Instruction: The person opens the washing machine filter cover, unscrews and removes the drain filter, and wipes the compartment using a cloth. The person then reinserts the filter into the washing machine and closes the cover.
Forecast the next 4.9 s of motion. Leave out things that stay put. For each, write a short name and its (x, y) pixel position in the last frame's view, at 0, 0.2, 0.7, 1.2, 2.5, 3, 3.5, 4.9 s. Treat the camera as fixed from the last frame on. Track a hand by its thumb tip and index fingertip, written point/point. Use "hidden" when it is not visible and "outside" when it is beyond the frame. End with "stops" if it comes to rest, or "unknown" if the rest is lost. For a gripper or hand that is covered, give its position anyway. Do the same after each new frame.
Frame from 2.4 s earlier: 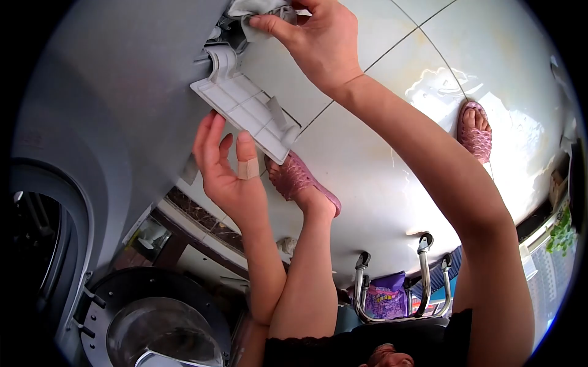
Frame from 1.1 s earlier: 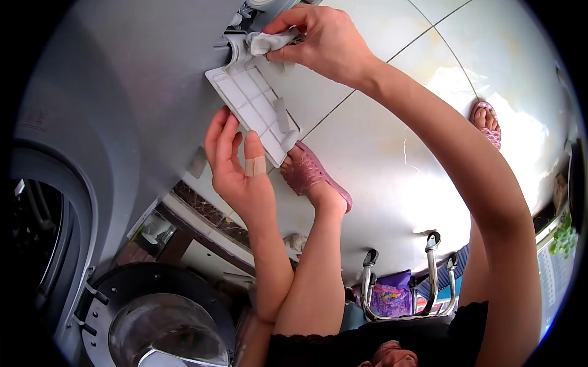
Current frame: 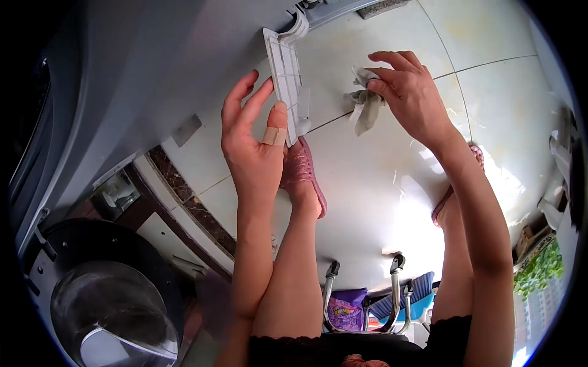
white wiping cloth: (367, 87) (375, 73) (284, 40) (291, 36) (299, 60) (263, 62) (282, 90) (284, 66)
left hand: (283, 105)/(273, 81) (281, 104)/(272, 81) (281, 106)/(270, 84) (293, 108)/(282, 88) (281, 105)/(278, 83) (286, 118)/(275, 84) (293, 124)/(284, 87) (286, 122)/(267, 91)
right hand: (372, 80)/(373, 76) (375, 74)/(381, 67) (298, 51)/(288, 43) (334, 32)/(310, 25) (302, 68)/(301, 64) (280, 72)/(281, 63) (303, 89)/(300, 74) (299, 70)/(300, 66)

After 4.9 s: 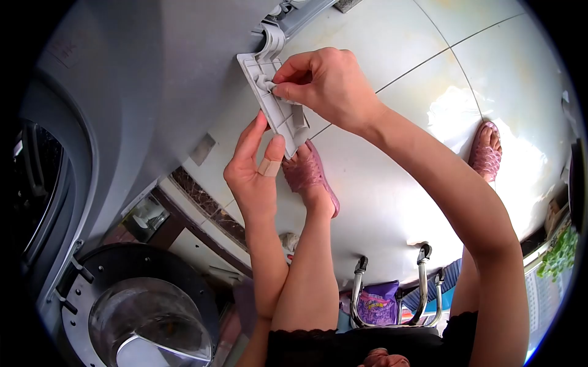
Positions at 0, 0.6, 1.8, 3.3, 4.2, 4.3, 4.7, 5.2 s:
white wiping cloth: (266, 84) (279, 109) (303, 95) (298, 101) (292, 79) (290, 74) (287, 69) (284, 81)
right hand: (280, 85)/(281, 80) (289, 114)/(290, 109) (315, 106)/(314, 106) (305, 104)/(304, 101) (292, 77)/(294, 77) (291, 72)/(294, 73) (289, 72)/(293, 71) (289, 80)/(290, 76)

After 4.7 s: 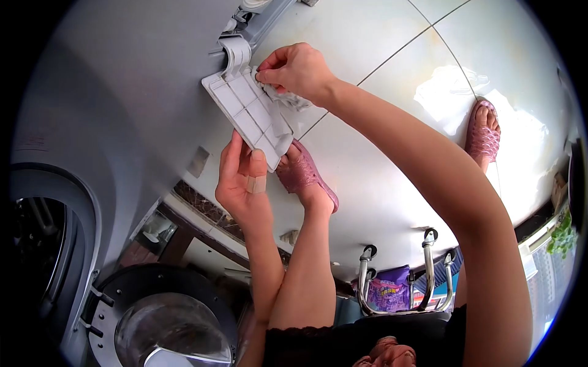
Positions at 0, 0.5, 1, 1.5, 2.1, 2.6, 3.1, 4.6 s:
white wiping cloth: (259, 78) (256, 93) (236, 85) (234, 96) (238, 105) (244, 113) (260, 132) (199, 92)
left hand: (257, 153)/(234, 130) (257, 153)/(234, 129) (257, 152)/(233, 128) (257, 153)/(236, 128) (256, 153)/(235, 130) (254, 154)/(235, 131) (254, 153)/(235, 130) (277, 168)/(246, 128)
right hand: (261, 81)/(266, 78) (260, 92)/(261, 87) (246, 86)/(246, 82) (248, 88)/(244, 84) (251, 110)/(250, 104) (257, 117)/(258, 112) (266, 128)/(266, 123) (213, 92)/(212, 86)

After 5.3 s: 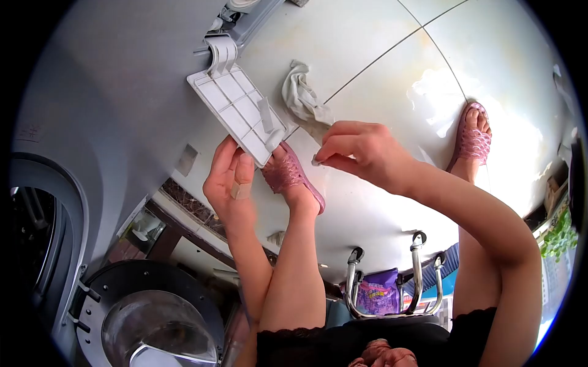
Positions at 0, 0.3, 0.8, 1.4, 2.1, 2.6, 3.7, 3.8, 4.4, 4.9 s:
white wiping cloth: (316, 161) (278, 142) (277, 105) (243, 70) (264, 94) (274, 106) (231, 74) (241, 89) (220, 93) (246, 120)
left hand: (241, 154)/(235, 131) (251, 150)/(238, 131) (258, 144)/(246, 134) (255, 152)/(241, 132) (255, 152)/(241, 131) (253, 153)/(239, 134) (256, 155)/(242, 136) stops
right hand: (326, 158)/(321, 152) (295, 140)/(292, 129) (278, 108)/(278, 104) (248, 74)/(251, 70) (266, 93)/(267, 88) (278, 111)/(280, 108) (241, 78)/(244, 73) (245, 84)/(247, 77) (234, 91)/(231, 85) (260, 115)/(259, 109)

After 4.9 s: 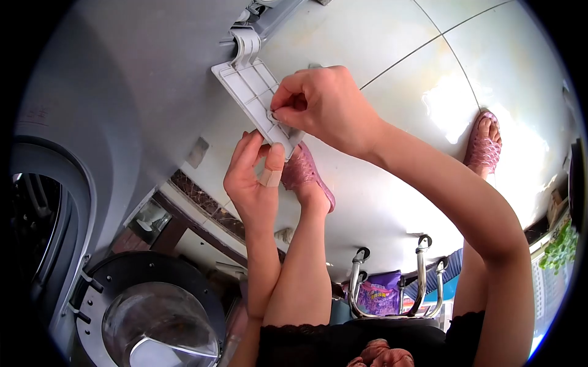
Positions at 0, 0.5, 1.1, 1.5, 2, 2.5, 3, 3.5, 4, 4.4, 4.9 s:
washing machine filter cover: (256, 103) (252, 102) (261, 106) (259, 106) (261, 106) (267, 99) (298, 20) outside outside outside outside
white wiping cloth: (273, 116) (282, 137) (237, 59) (228, 70) (251, 113) (310, 171) (364, 90) (354, 83) stops
left hand: (280, 146)/(266, 128) (271, 149)/(260, 127) (278, 147)/(267, 125) (280, 146)/(266, 125) (268, 155)/(264, 124) (253, 152)/(258, 123) (320, 90)/(287, 36) (264, 36)/(265, 0) (241, 40)/(251, 4) (260, 42)/(262, 11) (268, 25)/(285, 3)
right hand: (284, 111)/(283, 105) (296, 132)/(290, 126) (257, 65)/(256, 60) (245, 73)/(244, 67) (257, 105)/(249, 97) (318, 168)/(313, 166) (376, 77)/(373, 72) (313, 4)/outside outside (338, 4)/outside (317, 12)/outside

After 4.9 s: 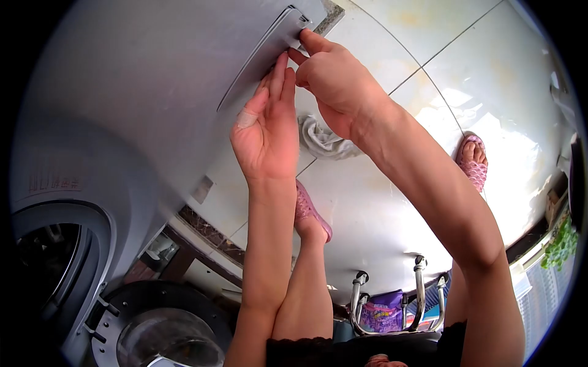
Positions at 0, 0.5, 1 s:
left hand: (258, 92)/(272, 63) (261, 102)/(269, 74) (335, 152)/(327, 122)
right hand: (299, 77)/(308, 46) (322, 56)/(316, 36) (305, 24)/(313, 30)

